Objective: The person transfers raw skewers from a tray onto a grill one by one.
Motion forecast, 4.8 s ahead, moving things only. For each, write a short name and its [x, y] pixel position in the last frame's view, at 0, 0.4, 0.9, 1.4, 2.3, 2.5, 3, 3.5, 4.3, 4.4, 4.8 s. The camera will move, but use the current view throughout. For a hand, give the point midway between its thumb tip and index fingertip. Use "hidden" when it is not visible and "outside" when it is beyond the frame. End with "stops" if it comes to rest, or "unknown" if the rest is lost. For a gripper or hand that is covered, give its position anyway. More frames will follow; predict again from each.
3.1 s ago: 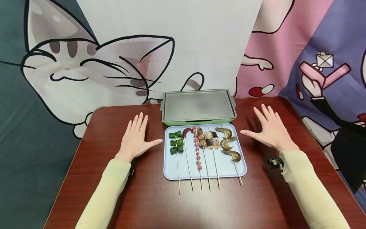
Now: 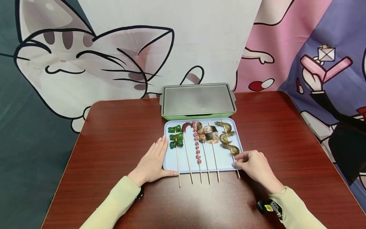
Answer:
shrimp skewer: [230, 148] [231, 147] [232, 147] [236, 146] [234, 103] [231, 101] [225, 104] stops
right hand: [235, 162] [236, 162] [241, 161] [247, 161] [240, 118] [236, 113] [230, 114] [232, 111] [232, 119] [231, 121] [226, 135]

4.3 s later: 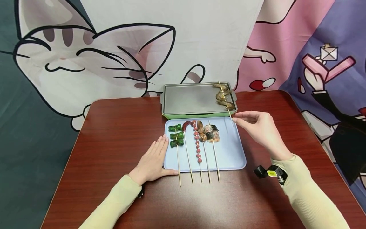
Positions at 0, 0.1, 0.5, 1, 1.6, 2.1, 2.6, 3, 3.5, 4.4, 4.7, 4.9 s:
silver-skinned fish skewer: [212, 135] [212, 135] [212, 135] [212, 135] [212, 135] [212, 136] [213, 136] [213, 136] [213, 135] [212, 128] [213, 118] [214, 110]
right hand: [233, 118] [232, 121] [227, 134] [221, 147] [216, 157] [216, 158] [216, 158] [216, 157] [217, 157] [220, 153] [221, 145] [222, 136]

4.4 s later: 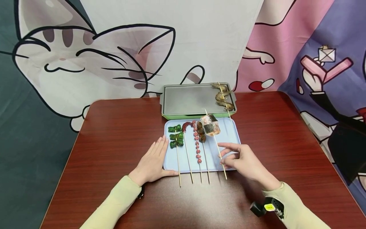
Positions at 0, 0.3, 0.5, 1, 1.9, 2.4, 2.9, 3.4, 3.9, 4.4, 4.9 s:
silver-skinned fish skewer: [212, 128] [213, 119] [214, 110] [219, 87] [210, 97] stops
right hand: [220, 153] [221, 145] [222, 137] [223, 111] [213, 112] [213, 112] [217, 106] [218, 113] [217, 124] [212, 141] [208, 154]

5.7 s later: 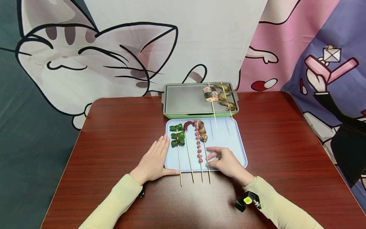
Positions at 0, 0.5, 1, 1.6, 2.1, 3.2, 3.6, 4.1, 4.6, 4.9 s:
brown meat chunk skewer: [204, 137] [205, 137] [205, 135] [204, 124] [206, 95] [201, 97] stops
right hand: [207, 157] [208, 157] [210, 156] [209, 146] [209, 117] [202, 110] [202, 110] [204, 104] [207, 114] [209, 128]

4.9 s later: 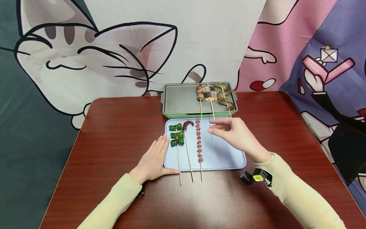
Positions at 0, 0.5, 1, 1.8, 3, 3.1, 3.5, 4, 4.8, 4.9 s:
skewer of small red meat pieces: [200, 150] [200, 150] [200, 150] [196, 150] [199, 148] [197, 149] [194, 148] [194, 137] [198, 98] [198, 99]
right hand: [208, 127] [209, 151] [202, 170] [197, 172] [201, 170] [200, 171] [200, 172] [200, 160] [200, 120] [199, 117]

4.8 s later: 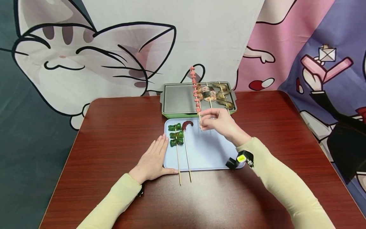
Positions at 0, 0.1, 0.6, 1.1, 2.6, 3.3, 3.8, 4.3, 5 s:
skewer of small red meat pieces: [197, 98] [197, 99] [194, 104] stops
right hand: [199, 119] [198, 117] [196, 118] [196, 120] [192, 142] [187, 159] [187, 160] [188, 158] [190, 159]

